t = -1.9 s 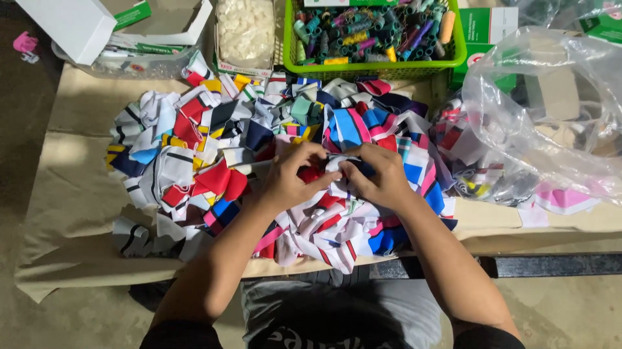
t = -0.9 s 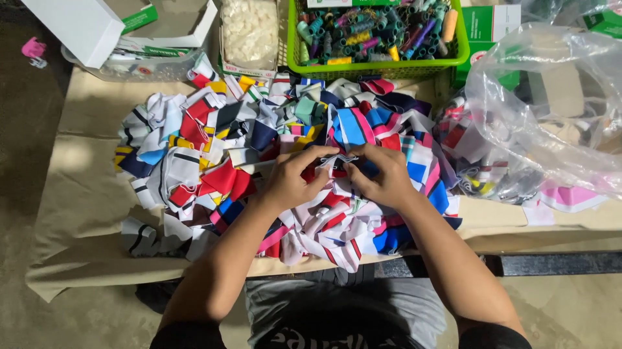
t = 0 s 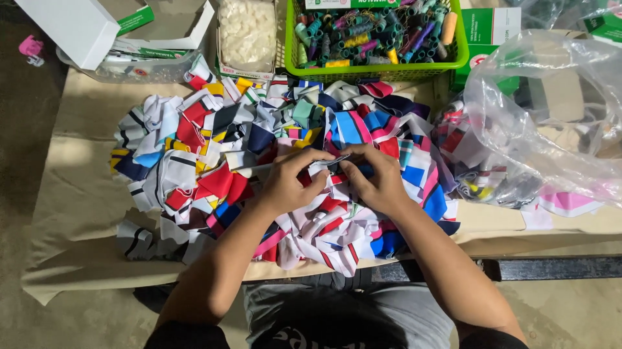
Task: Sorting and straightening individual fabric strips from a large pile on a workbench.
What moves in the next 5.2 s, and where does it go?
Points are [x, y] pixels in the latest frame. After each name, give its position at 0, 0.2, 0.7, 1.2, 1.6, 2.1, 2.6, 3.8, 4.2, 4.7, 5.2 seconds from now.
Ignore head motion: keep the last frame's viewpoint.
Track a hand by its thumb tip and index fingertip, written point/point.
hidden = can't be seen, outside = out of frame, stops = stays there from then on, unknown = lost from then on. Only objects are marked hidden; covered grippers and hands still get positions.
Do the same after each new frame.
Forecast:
plain red fabric strip: hidden hidden hidden hidden hidden hidden hidden [308, 163] [314, 161] [317, 167] [323, 161]
left hand: [327, 170]/[336, 158] [331, 183]/[334, 160] [324, 162]/[327, 154] [321, 160]/[323, 156] [315, 156]/[321, 157] [330, 163]/[333, 151] [326, 160]/[328, 148] [326, 155]/[328, 149] [330, 161]/[328, 153] [332, 156]/[332, 158] [338, 155]/[336, 158]
right hand: [343, 162]/[341, 152] [340, 167]/[343, 155] [338, 167]/[340, 165] [345, 161]/[340, 154] [347, 156]/[334, 164] [337, 168]/[337, 153] [354, 163]/[366, 161] [346, 155]/[351, 158] [352, 150]/[352, 154] [363, 134]/[373, 147] [364, 142]/[373, 157]

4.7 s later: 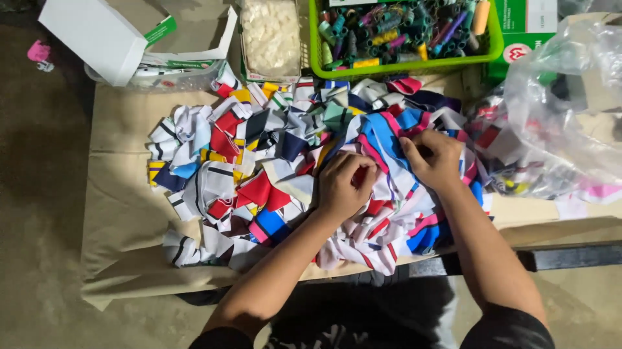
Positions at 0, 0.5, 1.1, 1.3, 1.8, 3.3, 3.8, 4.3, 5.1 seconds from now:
navy fabric strip with yellow edge: hidden hidden hidden hidden hidden hidden hidden [345, 168] [363, 192]
light blue fabric strip with pink edge: [382, 139] [393, 144] [399, 142] [400, 143] [405, 154] [443, 191] stops
plain red fabric strip: [361, 176] [366, 170] [361, 170] [361, 170] [361, 172] [362, 159] [369, 169] [359, 178] [400, 159]
bunch of red, white and yellow fabric strips: [259, 191] [259, 191] [259, 191] [259, 191] [259, 191] [259, 191] [259, 191] [256, 196] [229, 156]
left hand: [375, 164]/[375, 166] [380, 163]/[379, 166] [377, 164]/[377, 166] [378, 164]/[377, 165] [377, 166]/[377, 165] [359, 158]/[347, 136] [368, 168]/[377, 158] [273, 197]/[230, 163] [211, 120]/[193, 136]
right hand: [401, 138]/[411, 150] [403, 147]/[411, 160] [389, 157]/[399, 169] [389, 157]/[398, 170] [389, 160]/[398, 170] [398, 158]/[396, 148] [396, 173]/[389, 153] [372, 217]/[375, 148] [420, 153]/[403, 143]

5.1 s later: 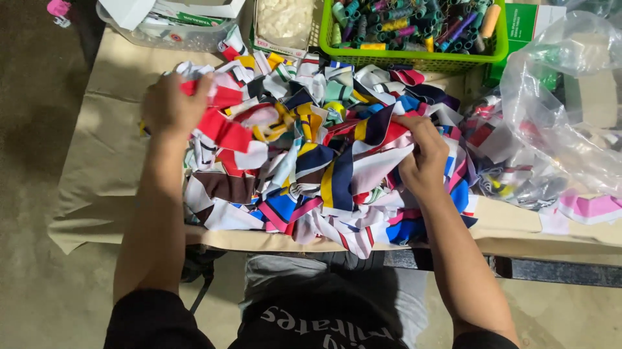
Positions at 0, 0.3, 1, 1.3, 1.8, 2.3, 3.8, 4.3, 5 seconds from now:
navy fabric strip with yellow edge: [345, 163] [345, 160] [352, 163] [345, 153] [333, 135] [319, 114] stops
red fabric strip with black stripe and white border: hidden hidden hidden hidden hidden hidden hidden [355, 161] [376, 145]
bunch of red, white and yellow fabric strips: [222, 118] [252, 123] [327, 126] [307, 110] [262, 103] [246, 114] stops
left hand: [209, 76]/[188, 90] [258, 116]/[239, 84] [326, 129]/[326, 126] [310, 126]/[307, 102] [268, 120]/[272, 112] [336, 131]/[338, 133] [378, 155]/[380, 142] [330, 154]/[341, 164] [351, 147]/[368, 139]
right hand: [407, 131]/[391, 118] [401, 129]/[392, 120] [392, 134]/[390, 123] [328, 198]/[309, 168] [288, 133]/[280, 120] [387, 156]/[395, 112] [427, 177]/[445, 146] [392, 202]/[387, 173] [405, 146]/[400, 125]

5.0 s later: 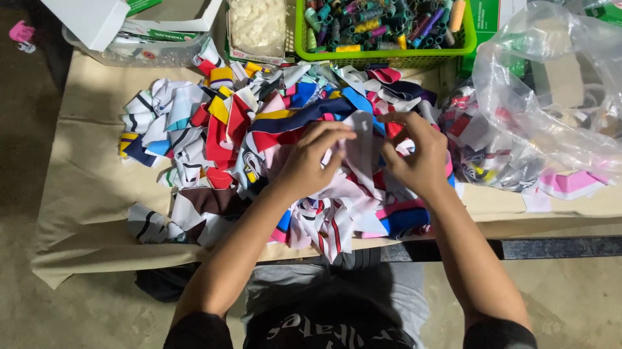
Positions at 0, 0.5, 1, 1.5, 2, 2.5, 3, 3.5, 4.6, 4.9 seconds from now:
red fabric strip with black stripe and white border: [360, 145] [357, 158] [357, 158] [338, 149] [343, 140] [343, 149] [362, 137] [330, 127] [342, 159] [374, 143]
left hand: [337, 150]/[352, 140] [193, 29]/[176, 17] [347, 168]/[357, 148] [329, 132]/[330, 133] [330, 135]/[322, 137] [332, 146]/[336, 143] [336, 152]/[328, 153] [290, 128]/[298, 122] [319, 135]/[326, 132] [348, 162]/[355, 167]
right hand: [388, 144]/[381, 123] [384, 136]/[382, 127] [376, 115]/[378, 106] [363, 137]/[349, 131] [365, 138]/[356, 136] [355, 150]/[348, 147] [403, 123]/[392, 116] [361, 142]/[358, 133] [362, 168]/[360, 171] [381, 161]/[372, 114]

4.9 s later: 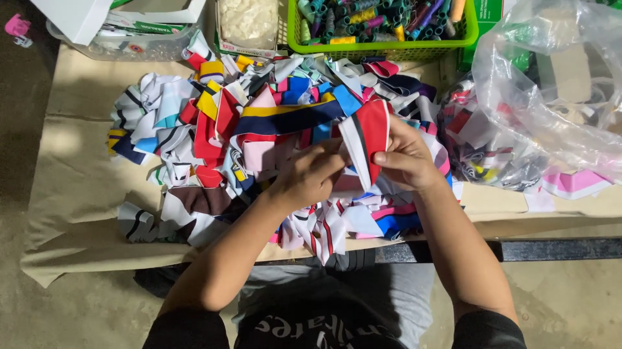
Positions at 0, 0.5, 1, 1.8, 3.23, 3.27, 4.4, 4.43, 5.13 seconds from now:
red fabric strip with black stripe and white border: [365, 141] [337, 154] [321, 152] [303, 140] [333, 142] [334, 140] [328, 141] [328, 141] [339, 150]
left hand: [340, 160]/[348, 165] [347, 160]/[333, 167] [320, 151]/[323, 142] [276, 119]/[272, 113] [262, 70]/[248, 22] [301, 101]/[306, 55] [193, 11]/[194, 9] [214, 53]/[211, 53] [349, 170]/[348, 153]
right hand: [375, 158]/[365, 109] [342, 177]/[330, 123] [331, 168]/[324, 156] [345, 167]/[347, 181] [347, 175]/[342, 158] [355, 177]/[350, 160] [364, 134]/[356, 130] [364, 135]/[356, 130] [414, 152]/[424, 119]

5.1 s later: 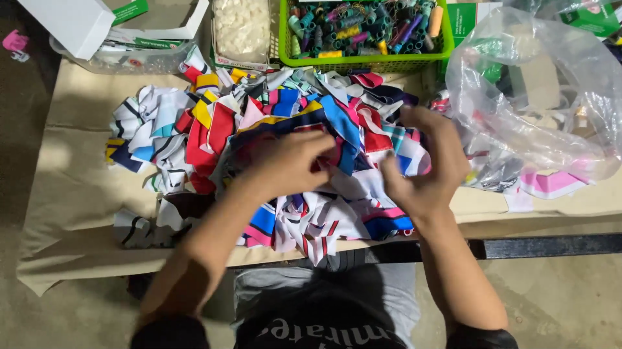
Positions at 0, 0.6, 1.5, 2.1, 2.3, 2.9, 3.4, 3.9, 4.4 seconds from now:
red fabric strip with black stripe and white border: [321, 155] [307, 129] [318, 157] [324, 151] [332, 146] [341, 147] [334, 149] [330, 146] [328, 158]
left hand: [329, 173]/[328, 157] [303, 133]/[304, 133] [314, 143]/[316, 144] [319, 153]/[316, 148] [319, 152]/[313, 155] [317, 147]/[312, 149] [318, 149]/[320, 146] [316, 144]/[322, 138] [316, 143]/[327, 142]
right hand: [384, 154]/[390, 123] [337, 130]/[336, 110] [322, 151]/[320, 136] [333, 144]/[329, 145] [349, 136]/[340, 137] [364, 136]/[348, 143] [340, 141]/[338, 153] [338, 136]/[333, 126] [340, 133]/[340, 124]

